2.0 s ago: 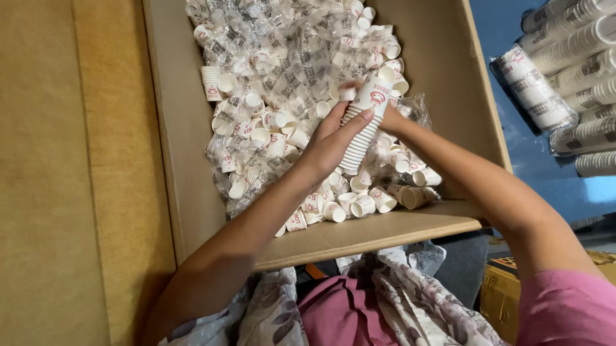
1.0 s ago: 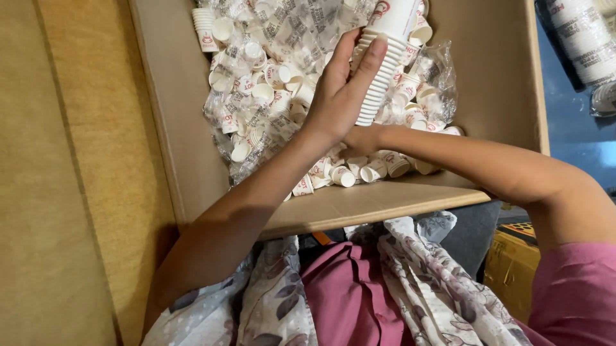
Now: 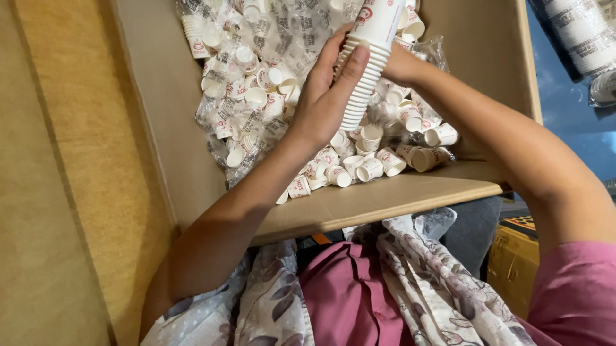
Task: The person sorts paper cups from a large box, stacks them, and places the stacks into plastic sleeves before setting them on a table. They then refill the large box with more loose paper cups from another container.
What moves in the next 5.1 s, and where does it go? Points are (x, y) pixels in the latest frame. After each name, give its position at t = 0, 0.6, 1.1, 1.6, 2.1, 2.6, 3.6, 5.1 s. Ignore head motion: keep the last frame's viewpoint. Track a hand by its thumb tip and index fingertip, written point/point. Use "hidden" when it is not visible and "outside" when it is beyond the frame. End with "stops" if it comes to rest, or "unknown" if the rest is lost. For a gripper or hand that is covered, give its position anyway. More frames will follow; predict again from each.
tall stack of paper cups: (368, 58) (352, 54) (351, 59) (355, 62) (353, 54) (358, 54) (363, 45) (385, 57)
left hand: (359, 51)/(363, 26) (355, 56)/(336, 17) (353, 63)/(331, 22) (357, 78)/(343, 31) (355, 69)/(331, 13) (359, 68)/(341, 13) (358, 73)/(338, 24) (373, 85)/(376, 28)
right hand: (349, 54)/(341, 50) (353, 42)/(339, 40) (333, 112)/(326, 101) outside (354, 86)/(338, 67) (353, 83)/(347, 69) (382, 4)/outside (445, 52)/(414, 2)

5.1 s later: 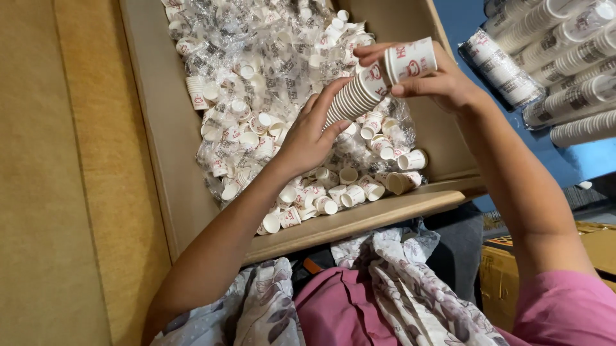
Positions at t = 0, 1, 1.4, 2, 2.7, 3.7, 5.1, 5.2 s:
tall stack of paper cups: (354, 98) (598, 114) (554, 137) (567, 150) stops
clear printed plastic sleeve: hidden hidden (351, 110) (467, 109) (466, 127) (329, 101) hidden hidden
clear printed plastic sleeve: hidden hidden hidden hidden hidden hidden (304, 60) (317, 56)
left hand: (347, 120)/(345, 78) (355, 167)/(358, 151) (353, 146)/(352, 137) (431, 106)/(417, 101) (422, 111)/(416, 103) (314, 104)/(318, 106) (304, 102)/(303, 98) (309, 99)/(310, 95)
right hand: (397, 91)/(369, 58) (517, 139)/(575, 118) (496, 152)/(542, 144) (526, 161)/(527, 161) (507, 154)/(502, 147) (440, 126)/(444, 114) (408, 158)/(395, 152) (410, 156)/(396, 152)

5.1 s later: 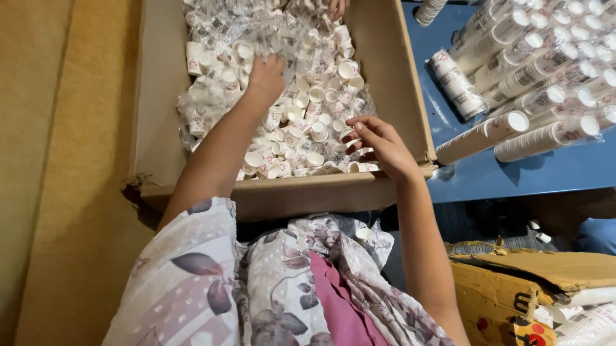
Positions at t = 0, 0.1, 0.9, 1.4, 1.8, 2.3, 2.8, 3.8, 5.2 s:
tall stack of paper cups: (481, 137) (481, 137) (481, 137) (481, 137) (481, 137) (481, 137) (481, 137) (481, 137) (498, 162)
clear printed plastic sleeve: (279, 48) (292, 47) (395, 64) (364, 107) (348, 121) (433, 153) (594, 163) (521, 85) (499, 164)
left hand: (274, 87)/(274, 84) (280, 86)/(282, 84) (382, 13)/outside (374, 43)/(376, 38) (364, 54)/(369, 50) (420, 98)/(417, 93) (498, 115)/(513, 102) (459, 122)/(477, 110) (447, 172)/(454, 162)
right hand: (357, 125)/(347, 125) (358, 125)/(348, 125) (403, 101)/(399, 96) (392, 110)/(406, 82) (392, 96)/(403, 73) (498, 90)/(480, 95) (562, 87)/(550, 88) (486, 124)/(479, 125) (469, 181)/(475, 180)

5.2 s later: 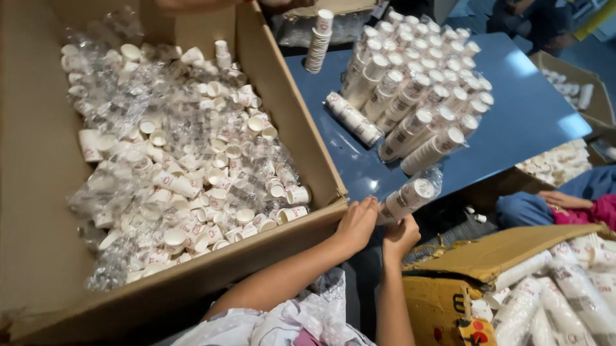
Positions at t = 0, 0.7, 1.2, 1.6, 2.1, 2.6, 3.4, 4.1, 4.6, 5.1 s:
tall stack of paper cups: (404, 201) (413, 252) (397, 303) (398, 283) (368, 283) (334, 289) (356, 287) (352, 293) (382, 281) (385, 271)
clear printed plastic sleeve: (410, 197) (404, 257) (378, 298) (380, 279) (357, 280) (327, 287) (350, 287) (347, 292) (378, 283) (382, 273)
left hand: (371, 213)/(375, 202) (372, 228)/(381, 212) (385, 242)/(403, 236) (406, 236)/(419, 227) (386, 222)/(390, 231) (391, 245)/(363, 255) (366, 214)/(379, 213) (388, 234)/(374, 247) (371, 208)/(375, 227) (373, 206)/(394, 220)
right hand: (394, 214)/(398, 212) (392, 227)/(387, 225) (407, 233)/(397, 239) (437, 236)/(423, 239) (421, 231)/(405, 230) (386, 224)/(379, 229) (391, 229)/(398, 223) (393, 230)/(410, 219) (365, 245)/(395, 240) (379, 219)/(411, 230)

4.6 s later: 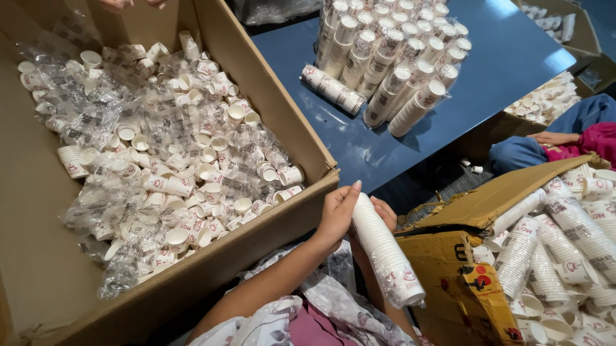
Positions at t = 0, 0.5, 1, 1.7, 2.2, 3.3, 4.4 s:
tall stack of paper cups: (385, 250) (388, 239) (397, 113) (397, 107) stops
clear printed plastic sleeve: (385, 252) (387, 241) (397, 113) (397, 107) stops
crumpled clear plastic wrapper: hidden hidden hidden hidden hidden (194, 220) (248, 126)
left hand: (354, 182)/(363, 200) (356, 179)/(381, 189) (354, 189)/(370, 196) (137, 143)/(138, 140) (74, 126)/(64, 124) (68, 137)/(58, 136) (136, 159)/(131, 161)
right hand: (353, 220)/(381, 210) (364, 191)/(397, 196) (370, 139)/(393, 147) (356, 157)/(360, 155) (199, 158)/(192, 147) (214, 197)/(208, 194) (249, 173)/(227, 165)

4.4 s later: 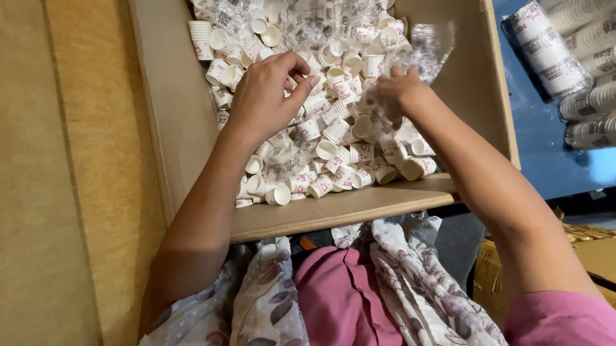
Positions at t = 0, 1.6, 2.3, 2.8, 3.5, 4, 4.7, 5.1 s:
crumpled clear plastic wrapper: (416, 62) (417, 101) stops
short stack of paper cups: hidden hidden (297, 67) (302, 67) (266, 32) (293, 46) (309, 76) (314, 78)
few nested paper cups: hidden hidden (369, 6) (316, 29) hidden hidden hidden hidden
few nested paper cups: hidden hidden hidden hidden (325, 93) (343, 86) (345, 30) hidden
left hand: (313, 79)/(303, 77) (320, 82)/(312, 73) (301, 71)/(304, 56) (300, 52)/(303, 38) (251, 23)/(273, 20) (279, 21)/(302, 36) (320, 75)/(324, 70) (325, 62)/(328, 73)
right hand: (392, 127)/(370, 104) (333, 121)/(337, 88) (302, 105)/outside (295, 104)/(295, 33) (327, 101)/(321, 75) (334, 123)/(332, 102) (350, 39)/(335, 33) (332, 81)/(326, 81)

